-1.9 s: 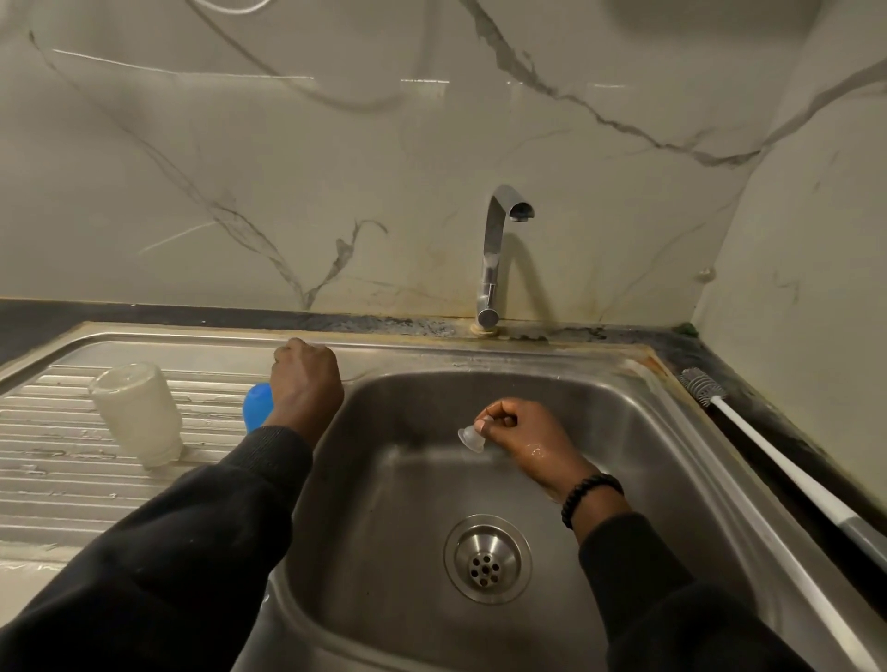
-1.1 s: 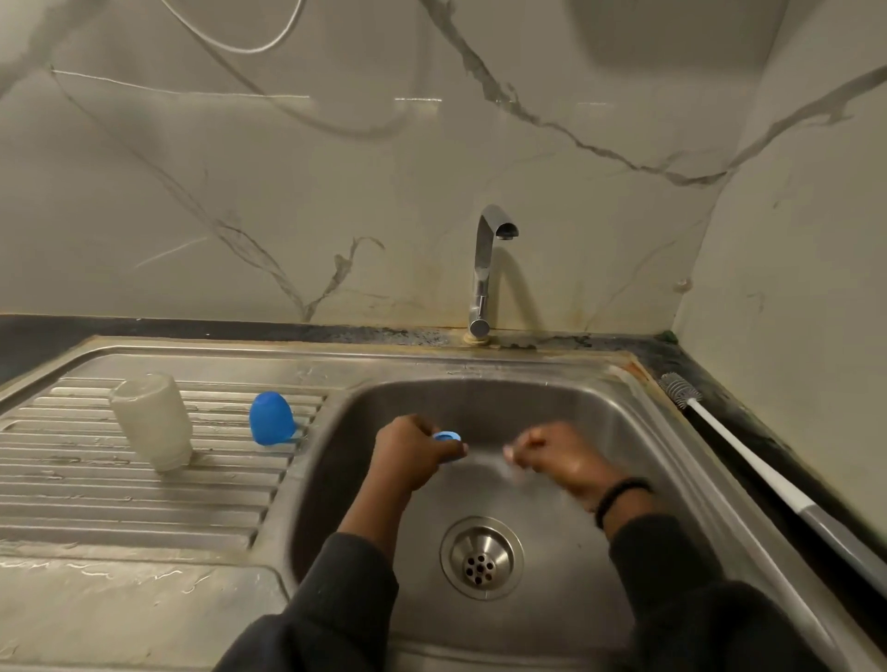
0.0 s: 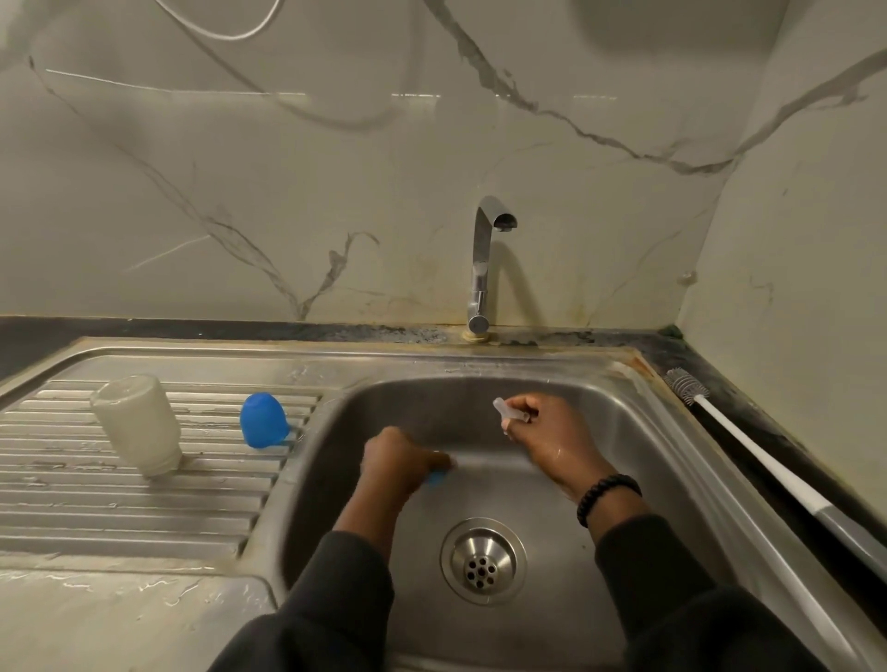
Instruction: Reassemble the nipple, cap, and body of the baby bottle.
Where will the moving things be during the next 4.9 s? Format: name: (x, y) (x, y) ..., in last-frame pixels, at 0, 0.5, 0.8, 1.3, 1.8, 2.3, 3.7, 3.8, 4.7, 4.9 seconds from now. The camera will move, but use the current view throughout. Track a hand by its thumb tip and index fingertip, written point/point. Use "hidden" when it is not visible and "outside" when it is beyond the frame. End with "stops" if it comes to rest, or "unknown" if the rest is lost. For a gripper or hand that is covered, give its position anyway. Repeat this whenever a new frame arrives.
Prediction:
clear silicone bottle nipple: (509, 410) (476, 408) (476, 407) (452, 399) (458, 396) (460, 390) (472, 380) (480, 386) (483, 382) (482, 394)
light blue screw ring: (437, 477) (454, 408) (458, 405) (470, 397) (479, 394) (479, 396) (477, 409) (467, 408) (466, 394) (517, 474)
left hand: (455, 426)/(437, 442) (449, 402)/(455, 404) (460, 410)/(445, 402) (472, 410)/(454, 393) (462, 399)/(462, 392) (455, 384)/(457, 384) (466, 405)/(484, 416) (461, 402)/(473, 408) (416, 385)/(442, 405) (403, 397)/(423, 417)
right hand: (498, 409)/(498, 415) (473, 413)/(470, 390) (474, 410)/(483, 387) (472, 408)/(478, 385) (462, 403)/(468, 378) (467, 387)/(459, 379) (477, 389)/(472, 386) (474, 392)/(472, 384) (482, 378)/(483, 380) (508, 423)/(513, 438)

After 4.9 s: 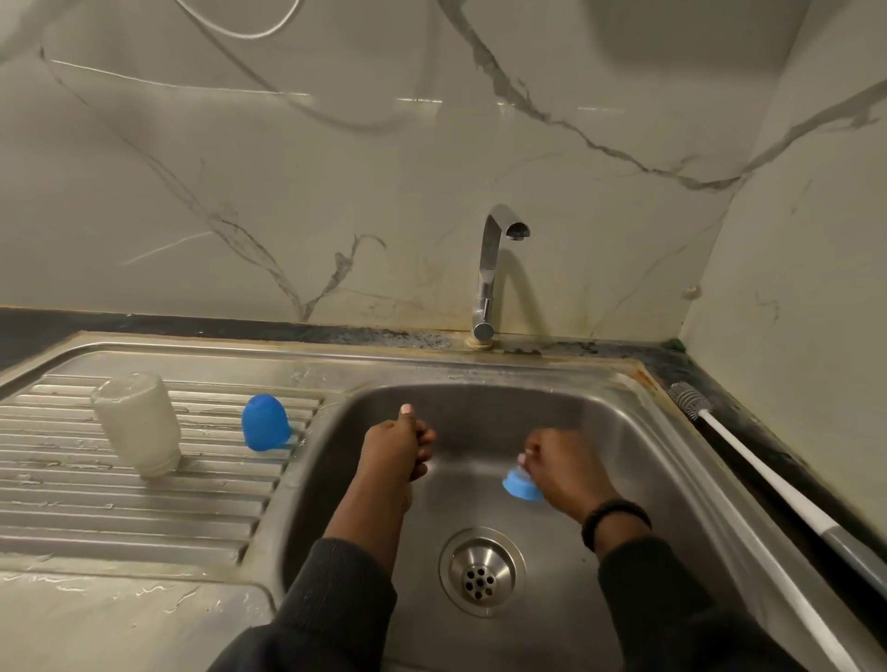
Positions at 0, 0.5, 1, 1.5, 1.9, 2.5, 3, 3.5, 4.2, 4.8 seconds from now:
clear silicone bottle nipple: (489, 403) (484, 430) (429, 435) (403, 463) (386, 474) (519, 449) (571, 441) (577, 441) (547, 421) (544, 419)
light blue screw ring: (521, 485) (469, 438) (400, 442) (381, 473) (368, 487) (500, 454) (554, 447) (562, 446) (530, 423) (517, 424)
translucent baby bottle body: (139, 424) (139, 424) (139, 424) (139, 424) (135, 409) (338, 404) (450, 451) (467, 472) (461, 433) (466, 435)
left hand: (407, 403)/(427, 424) (434, 423)/(427, 428) (364, 435)/(365, 432) (203, 423)/(129, 430) (183, 412)/(77, 384) (351, 391)/(297, 369) (463, 418)/(433, 409) (462, 468)/(423, 429) (460, 414)/(450, 421) (469, 414)/(458, 418)
right hand: (513, 432)/(518, 448) (486, 414)/(487, 430) (423, 425)/(429, 433) (398, 445)/(407, 458) (381, 455)/(392, 469) (518, 436)/(518, 442) (574, 424)/(568, 443) (582, 422)/(581, 442) (535, 415)/(535, 409) (514, 432)/(518, 401)

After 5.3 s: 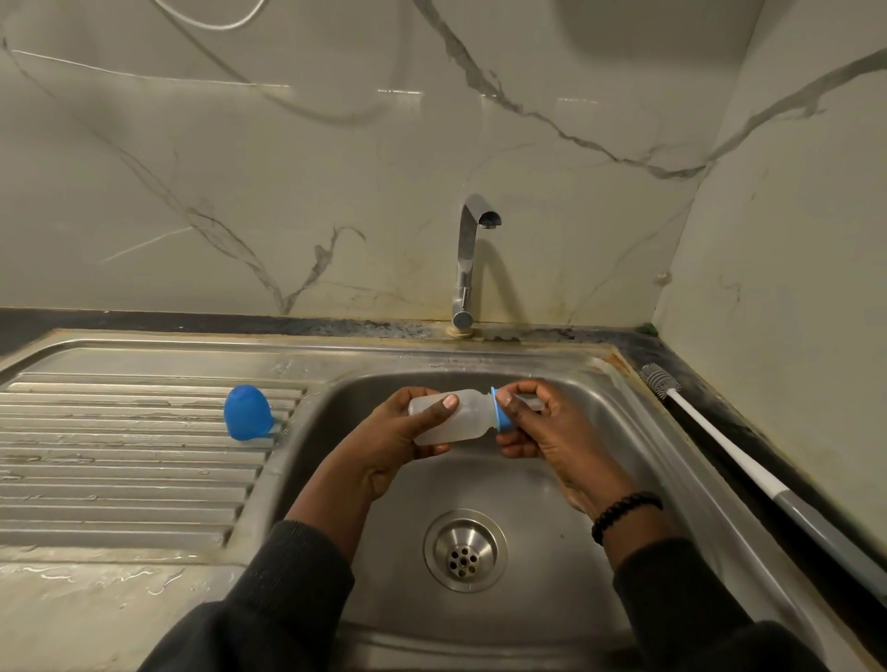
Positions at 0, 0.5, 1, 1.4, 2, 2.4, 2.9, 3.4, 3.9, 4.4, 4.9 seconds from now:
clear silicone bottle nipple: (527, 405) (528, 414) (528, 410) (525, 413) (531, 410) (530, 409) (530, 408) (526, 404) (535, 383) (440, 332) (255, 287)
light blue screw ring: (502, 410) (502, 415) (502, 412) (498, 411) (503, 412) (505, 413) (502, 411) (500, 404) (508, 384) (427, 353) (252, 314)
translucent baby bottle body: (452, 416) (451, 417) (451, 415) (449, 417) (455, 416) (455, 417) (454, 417) (453, 413) (458, 396) (405, 398) (237, 362)
left hand: (455, 401)/(445, 398) (456, 404)/(447, 395) (457, 402)/(447, 395) (454, 399)/(446, 396) (458, 400)/(452, 398) (460, 400)/(452, 395) (457, 396)/(450, 397) (455, 394)/(447, 394) (467, 394)/(454, 376) (420, 396)/(415, 395) (264, 361)/(244, 350)
right hand: (499, 393)/(500, 392) (497, 412)/(497, 413) (496, 420)/(498, 404) (495, 421)/(501, 418) (501, 404)/(498, 407) (503, 400)/(502, 416) (507, 406)/(513, 389) (498, 426)/(502, 388) (508, 378)/(501, 386) (498, 439)/(494, 453) (344, 430)/(342, 413)

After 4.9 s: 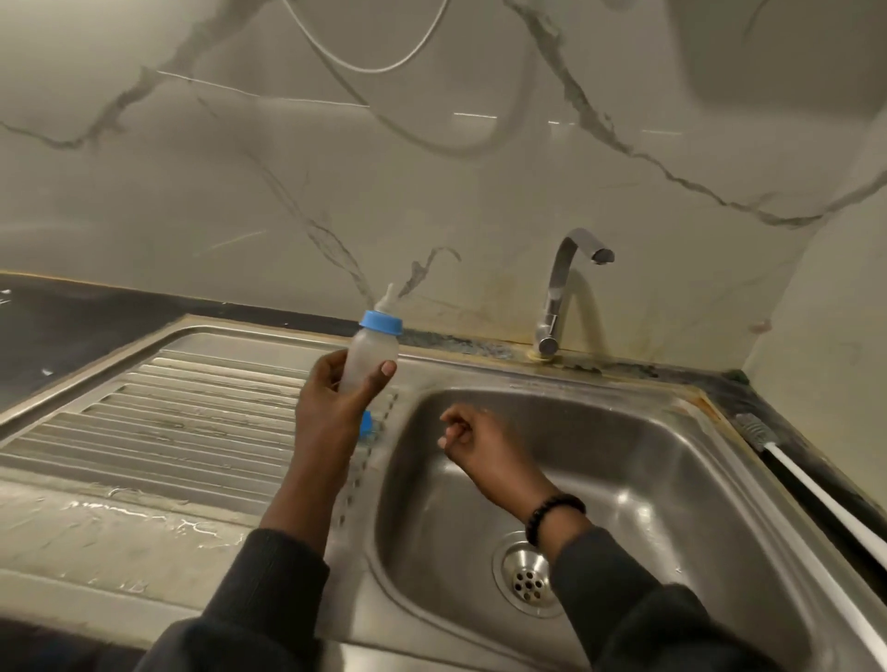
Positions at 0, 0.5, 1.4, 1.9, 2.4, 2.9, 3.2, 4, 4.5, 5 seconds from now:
clear silicone bottle nipple: (387, 299) (357, 300) (561, 407) (583, 419) hidden hidden hidden hidden hidden hidden
light blue screw ring: (381, 323) (352, 320) (540, 413) (559, 419) (569, 427) hidden hidden hidden hidden hidden
translucent baby bottle body: (367, 364) (341, 362) (498, 424) (512, 419) (524, 426) (526, 430) (527, 429) (452, 379) (408, 359) (400, 358)
blue dome bottle cap: (364, 423) (361, 403) (646, 448) (627, 422) (611, 428) (607, 427) (605, 418) (481, 337) (413, 316) (400, 314)
left hand: (391, 366)/(367, 353) (359, 356)/(330, 350) (533, 431)/(488, 407) (525, 417)/(509, 400) (535, 420)/(520, 408) (540, 423)/(522, 412) (541, 412)/(523, 409) (377, 370)/(387, 362) (367, 385)/(368, 377) (368, 382)/(368, 378)
right hand: (441, 438)/(439, 422) (347, 414)/(365, 375) (610, 451)/(624, 424) (616, 425)/(617, 404) (593, 443)/(594, 404) (586, 440)/(587, 403) (580, 427)/(588, 391) (444, 382)/(477, 340) (400, 360)/(428, 326) (392, 363)/(416, 333)

